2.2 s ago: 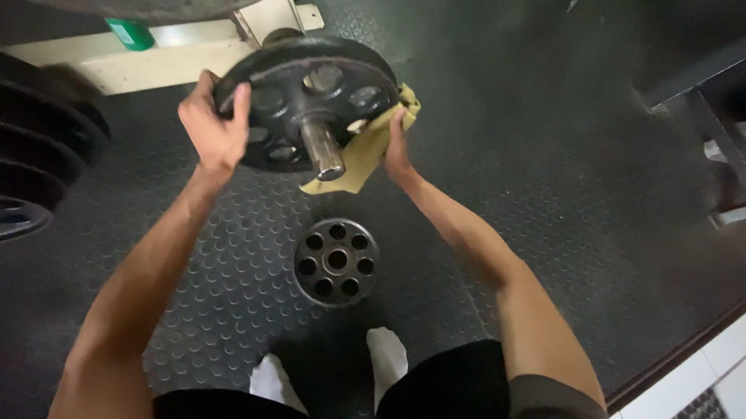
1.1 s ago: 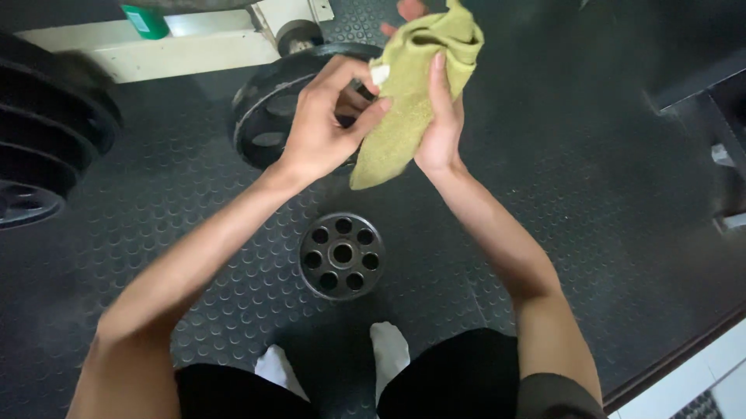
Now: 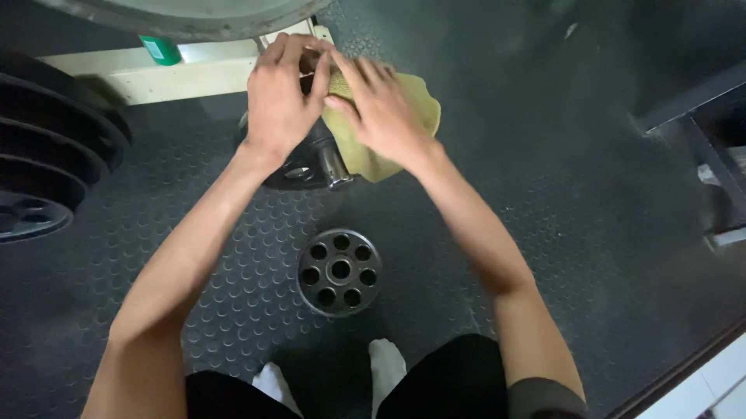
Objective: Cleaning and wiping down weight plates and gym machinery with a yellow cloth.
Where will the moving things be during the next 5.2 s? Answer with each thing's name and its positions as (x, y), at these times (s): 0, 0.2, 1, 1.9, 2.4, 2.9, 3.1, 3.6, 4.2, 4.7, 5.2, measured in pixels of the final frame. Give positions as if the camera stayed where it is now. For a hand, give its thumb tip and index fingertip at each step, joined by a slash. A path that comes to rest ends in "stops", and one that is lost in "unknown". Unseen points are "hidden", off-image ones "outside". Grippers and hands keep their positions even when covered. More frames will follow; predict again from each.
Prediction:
yellow cloth: (385, 126) (384, 139) (378, 135) (373, 133) (375, 147) (378, 144) (376, 139) (377, 142) (380, 137) (379, 137) (367, 140)
left hand: (325, 58)/(318, 49) (327, 79)/(312, 90) (310, 77)/(307, 75) (312, 83)/(303, 93) (311, 85)/(305, 87) (314, 85)/(303, 87) (312, 83)/(301, 84) (312, 82)/(302, 85) (315, 83)/(304, 84) (314, 82)/(305, 89) (315, 81)/(305, 82)
right hand: (331, 107)/(339, 55) (339, 134)/(331, 68) (331, 115)/(347, 69) (354, 121)/(349, 81) (343, 129)/(364, 102) (357, 124)/(362, 95) (351, 125)/(366, 84) (352, 117)/(357, 92) (356, 123)/(374, 98) (353, 124)/(369, 101) (353, 97)/(359, 67)

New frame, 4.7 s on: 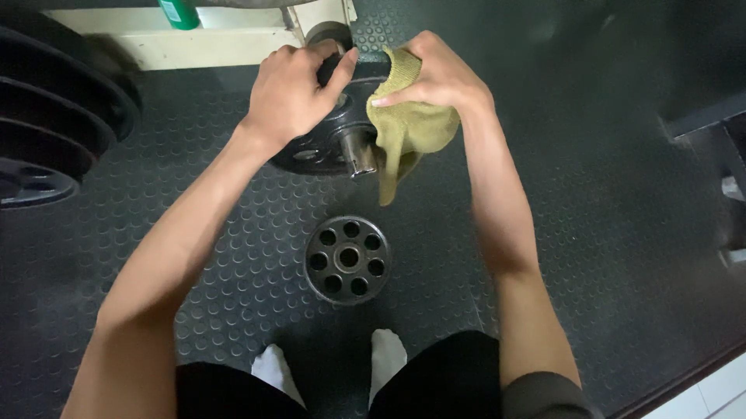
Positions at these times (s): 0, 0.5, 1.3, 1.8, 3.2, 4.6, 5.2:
yellow cloth: (408, 122) (396, 124) (404, 131) (402, 128) (406, 144) (411, 131) (407, 141)
right hand: (383, 106)/(401, 83) (386, 77)/(398, 45) (402, 104)/(406, 79) (412, 93)/(413, 64) (418, 114)/(416, 86) (397, 103)/(394, 75) (413, 104)/(405, 88)

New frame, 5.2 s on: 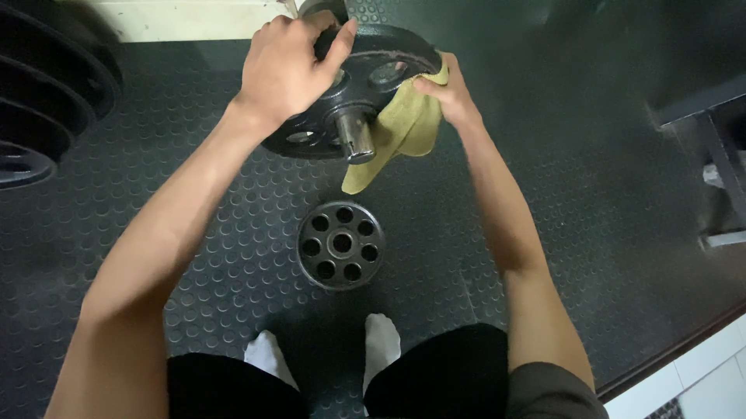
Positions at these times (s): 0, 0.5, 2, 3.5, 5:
right hand: (413, 86)/(404, 69) (412, 92)/(415, 58) (392, 88)/(410, 33) (401, 81)/(405, 55) (416, 84)/(418, 58)

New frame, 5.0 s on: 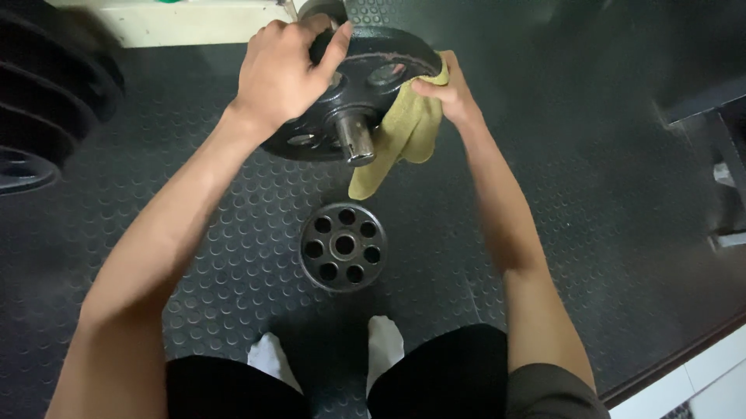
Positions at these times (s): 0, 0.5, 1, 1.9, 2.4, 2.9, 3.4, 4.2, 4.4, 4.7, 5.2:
yellow cloth: (406, 126) (396, 123) (399, 107) (407, 123) (406, 127) (392, 128) (392, 133) (408, 127) (393, 131) (391, 130) (409, 125)
left hand: (346, 31)/(333, 35) (346, 32)/(332, 36) (341, 34)/(334, 37) (335, 34)/(333, 32) stops
right hand: (415, 83)/(416, 57) (421, 75)/(426, 50) (377, 60)/(379, 20) (402, 94)/(409, 54) (405, 97)/(409, 53) (402, 80)/(417, 50) (414, 90)/(422, 68) (404, 99)/(414, 53) (405, 78)/(422, 49) (401, 78)/(417, 52) (410, 98)/(416, 55)

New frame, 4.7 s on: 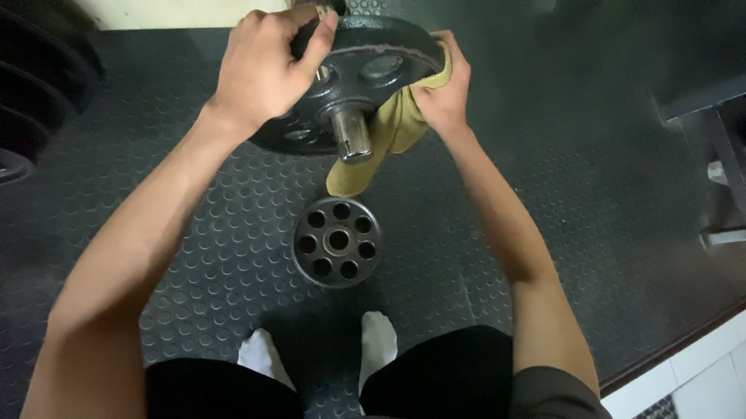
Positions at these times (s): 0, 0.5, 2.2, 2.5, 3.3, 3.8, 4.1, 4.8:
yellow cloth: (392, 125) (410, 119) (431, 115) (403, 91) (403, 106) (404, 106) (399, 111) (414, 93)
left hand: (331, 23)/(324, 27) (332, 24)/(329, 23) (327, 24)/(322, 25) (329, 25)/(327, 24) (325, 20)/(323, 21) (330, 19)/(323, 24) (331, 25)/(322, 28) (317, 32)/(312, 40)
right hand: (404, 69)/(421, 42) (412, 90)/(420, 45) (423, 65)/(419, 6) (411, 1)/outside (411, 63)/(422, 35) (418, 62)/(427, 33) (427, 71)/(428, 46) (406, 33)/(406, 2)

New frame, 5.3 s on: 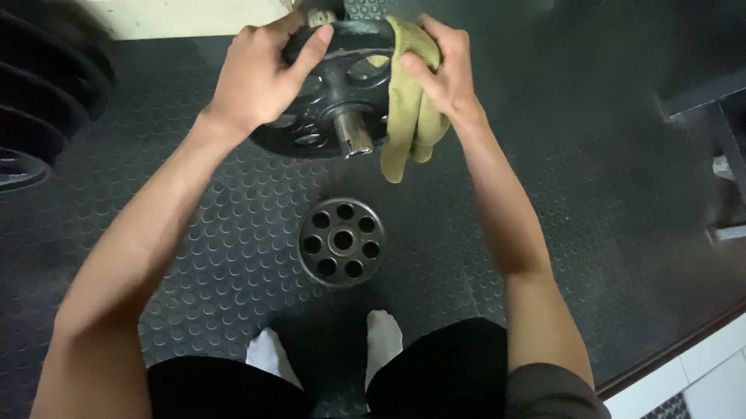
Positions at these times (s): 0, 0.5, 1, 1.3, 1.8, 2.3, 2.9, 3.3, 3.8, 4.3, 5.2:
yellow cloth: (410, 99) (408, 109) (393, 92) (418, 102) (395, 113) (379, 136) (425, 220) (430, 192) (418, 187) (408, 204) (346, 95)
large black weight plate with holes: (339, 91) (343, 87) (346, 92) (347, 97) (339, 83) (329, 84) (352, 110) stops
left hand: (329, 35)/(314, 36) (349, 44)/(327, 24) (350, 53)/(334, 29) (359, 60)/(336, 45) (334, 47)/(321, 26) (315, 69)/(303, 59) (438, 188)/(424, 160) (439, 168)/(444, 159) (433, 174)/(444, 156) (443, 169)/(446, 165) (280, 13)/(278, 15)
right hand: (402, 62)/(411, 47) (454, 40)/(427, 52) (365, 66)/(375, 11) (403, 101)/(393, 24) (406, 82)/(427, 56) (396, 102)/(395, 99) (428, 201)/(423, 172) (420, 216)/(429, 184) (417, 219)/(437, 167) (418, 204)/(417, 172) unknown

